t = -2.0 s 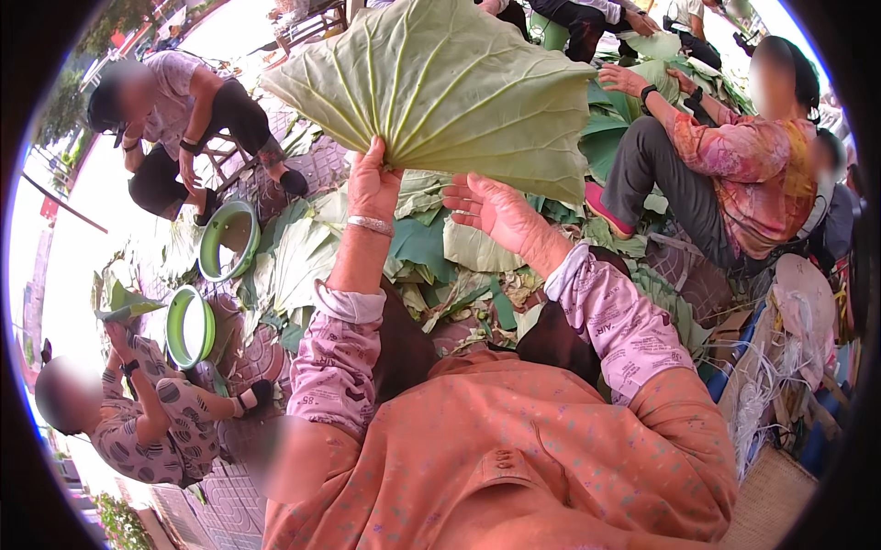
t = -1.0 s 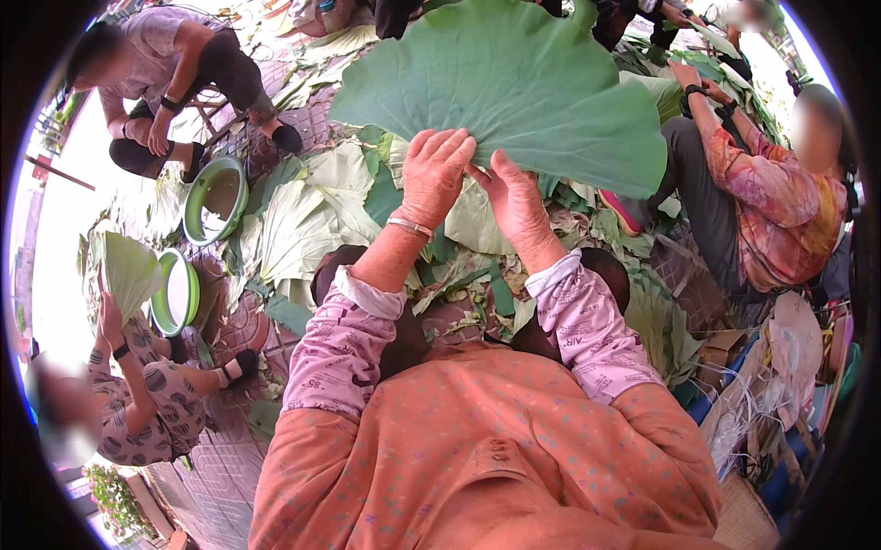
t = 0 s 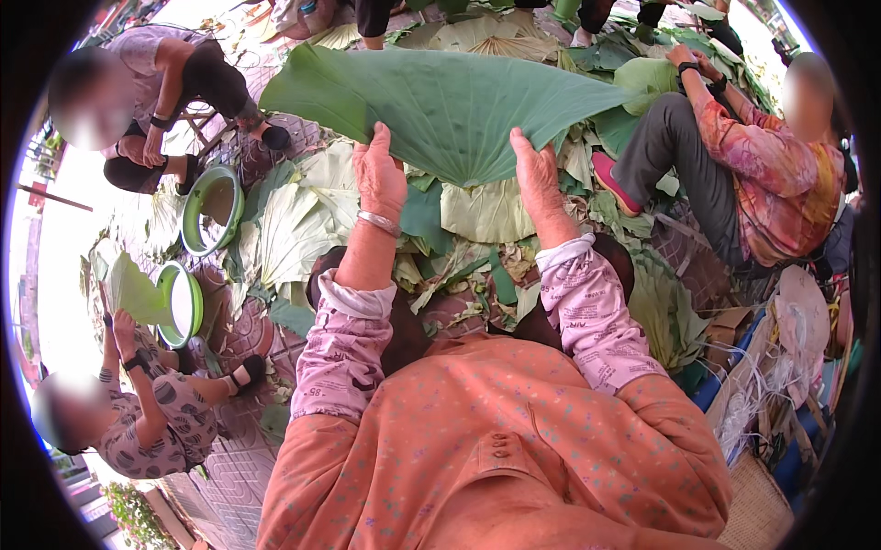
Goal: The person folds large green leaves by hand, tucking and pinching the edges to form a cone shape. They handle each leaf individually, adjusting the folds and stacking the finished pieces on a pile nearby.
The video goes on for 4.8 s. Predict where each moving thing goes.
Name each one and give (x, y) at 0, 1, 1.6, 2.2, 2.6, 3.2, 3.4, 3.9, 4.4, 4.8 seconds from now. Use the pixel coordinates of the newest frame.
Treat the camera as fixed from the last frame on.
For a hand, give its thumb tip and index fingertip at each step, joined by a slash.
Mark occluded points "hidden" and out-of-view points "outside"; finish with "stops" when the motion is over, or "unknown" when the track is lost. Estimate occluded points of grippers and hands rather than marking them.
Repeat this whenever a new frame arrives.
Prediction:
large green lotus leaf: (452, 107) (460, 96) (452, 111) (511, 183) (506, 191) (508, 196) (504, 193) (509, 188) (474, 141) (416, 87)
left hand: (380, 125)/(384, 118) (458, 148)/(460, 131) (444, 146)/(451, 137) (470, 184)/(482, 172) (476, 187)/(482, 185) (471, 190)/(479, 181) (474, 191)/(478, 189) (477, 192)/(472, 186) (425, 144)/(433, 139) (365, 133)/(364, 123)
right hand: (515, 130)/(527, 115) (460, 174)/(484, 134) (451, 200)/(476, 136) (522, 125)/(524, 104) (527, 130)/(536, 121) (521, 123)/(529, 118) (522, 119)/(529, 118) (524, 110)/(531, 109) (564, 84)/(575, 73) (490, 129)/(478, 133)

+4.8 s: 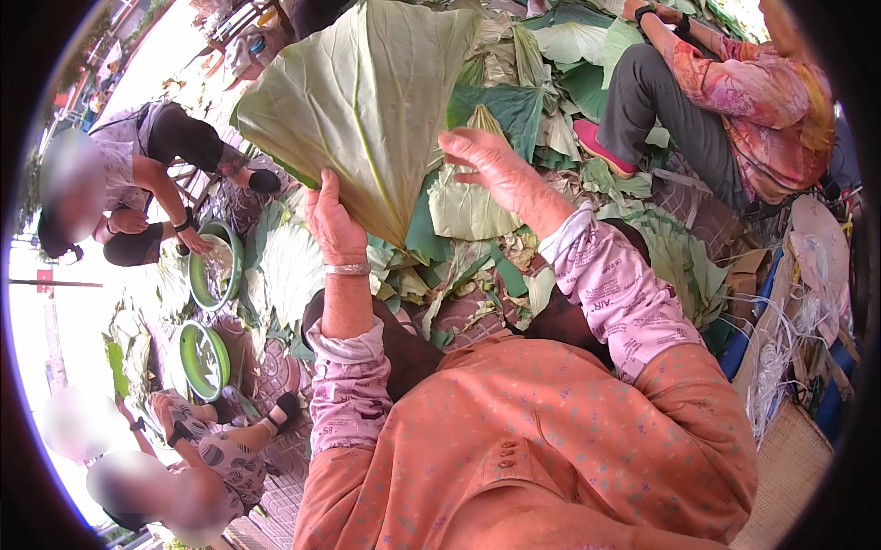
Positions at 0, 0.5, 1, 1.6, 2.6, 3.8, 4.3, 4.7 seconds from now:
large green lotus leaf: (365, 110) (395, 111) (392, 105) (392, 145) (423, 162) (437, 219) (443, 227) (427, 220)
left hand: (326, 171)/(324, 160) (349, 173)/(349, 162) (346, 174)/(340, 158) (352, 175)/(352, 168) (371, 168)/(388, 181) (371, 180)/(372, 169) (400, 191)/(387, 155) (372, 184)/(364, 161)
right hand: (445, 137)/(440, 139) (436, 149)/(435, 145) (465, 107)/(463, 99) (497, 90)/(502, 80) (435, 181)/(438, 146) (433, 186)/(430, 159) (438, 190)/(435, 176) (449, 193)/(444, 178)

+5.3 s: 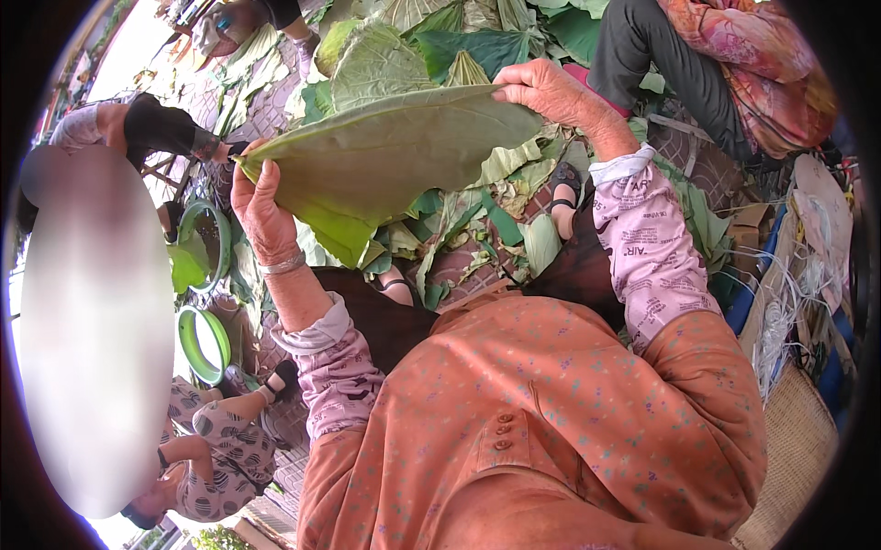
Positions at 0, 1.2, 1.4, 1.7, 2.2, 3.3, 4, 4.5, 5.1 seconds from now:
large green lotus leaf: (379, 158) (409, 173) (421, 196) (418, 196) (396, 180) (386, 146) (391, 143) (484, 128) (471, 208)
left hand: (269, 162)/(261, 142) (370, 162)/(356, 137) (390, 163)/(376, 137) (383, 161)/(373, 139) (327, 160)/(317, 142) (262, 180)/(257, 163) (283, 187)/(275, 166) (371, 196)/(365, 167) (452, 132)/(442, 116)
right hand: (501, 98)/(497, 96) (442, 127)/(437, 95) (412, 158)/(406, 127) (419, 151)/(416, 140) (466, 134)/(465, 128) (545, 54)/(528, 63) (546, 41)/(537, 35) (493, 86)/(489, 82) (473, 106)/(472, 102)

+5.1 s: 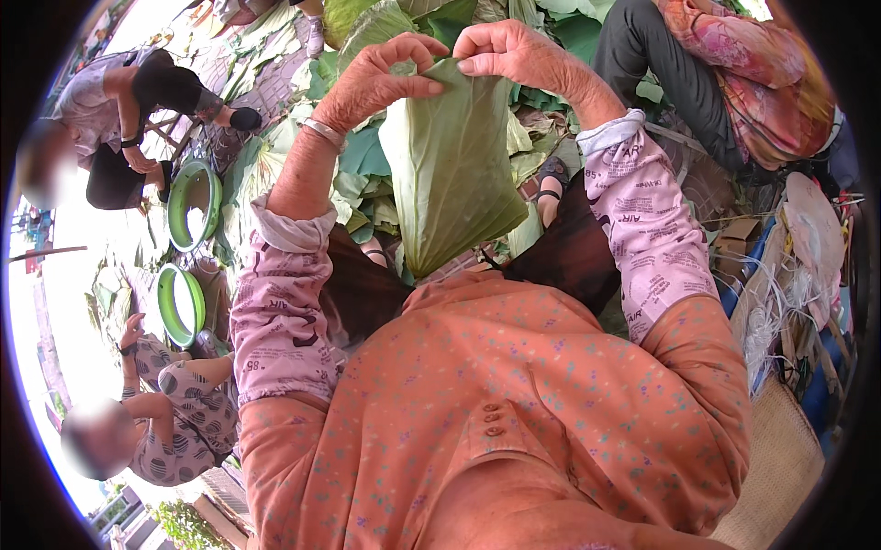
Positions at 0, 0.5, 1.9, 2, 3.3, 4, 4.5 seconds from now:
large green lotus leaf: (452, 162) (441, 105) (413, 99) (434, 113) (448, 117) stops
left hand: (440, 89)/(433, 74) (420, 72)/(422, 61) (416, 78)/(418, 71) stops
right hand: (462, 68)/(462, 67) (434, 66)/(438, 66) (433, 73)/(432, 68) (432, 71)/(432, 68) (430, 58)/(427, 58) (437, 73)/(433, 70) (433, 65)/(428, 65)

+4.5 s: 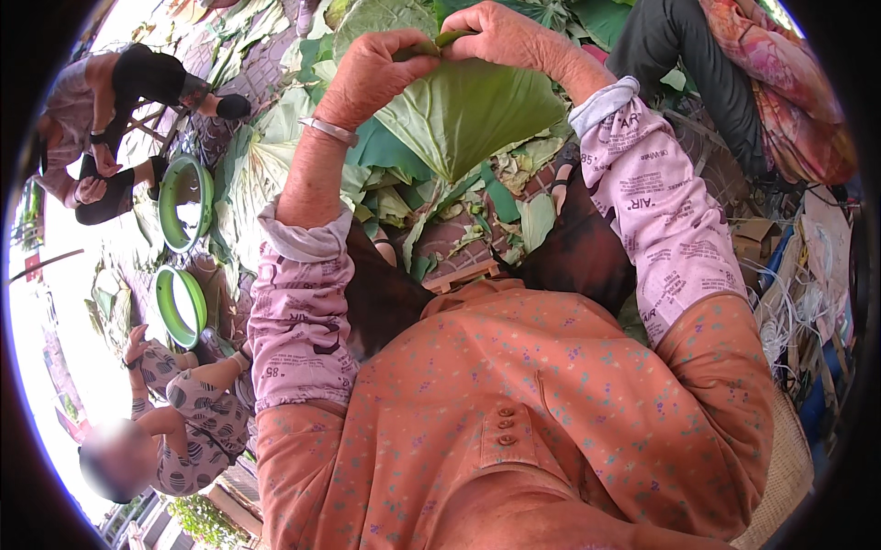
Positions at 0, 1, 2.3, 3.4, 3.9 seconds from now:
right hand: (451, 50)/(443, 49) (453, 58)/(439, 53) (450, 62)/(442, 55) (450, 71)/(440, 63) (448, 72)/(446, 67)

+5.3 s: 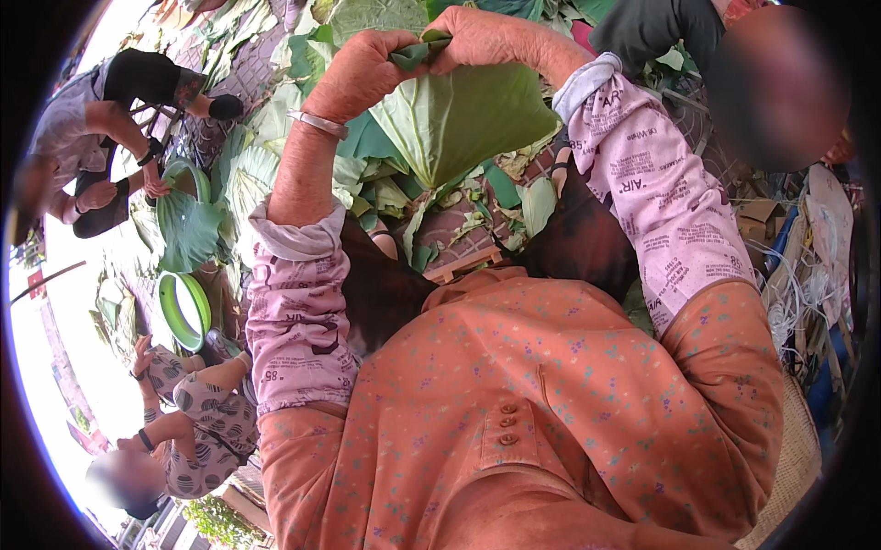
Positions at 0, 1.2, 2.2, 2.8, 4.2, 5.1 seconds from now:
large green lotus leaf: (457, 115) (459, 122) (451, 122) (426, 146) (429, 244) (431, 253)
left hand: (422, 67)/(424, 54) (420, 83)/(421, 65) (424, 87)/(417, 69) outside (386, 176)/(386, 155) (394, 194)/(391, 172)
right hand: (438, 67)/(430, 61) (436, 77)/(435, 67) (428, 82)/(429, 68) outside (416, 193)/(405, 154) (419, 194)/(404, 170)

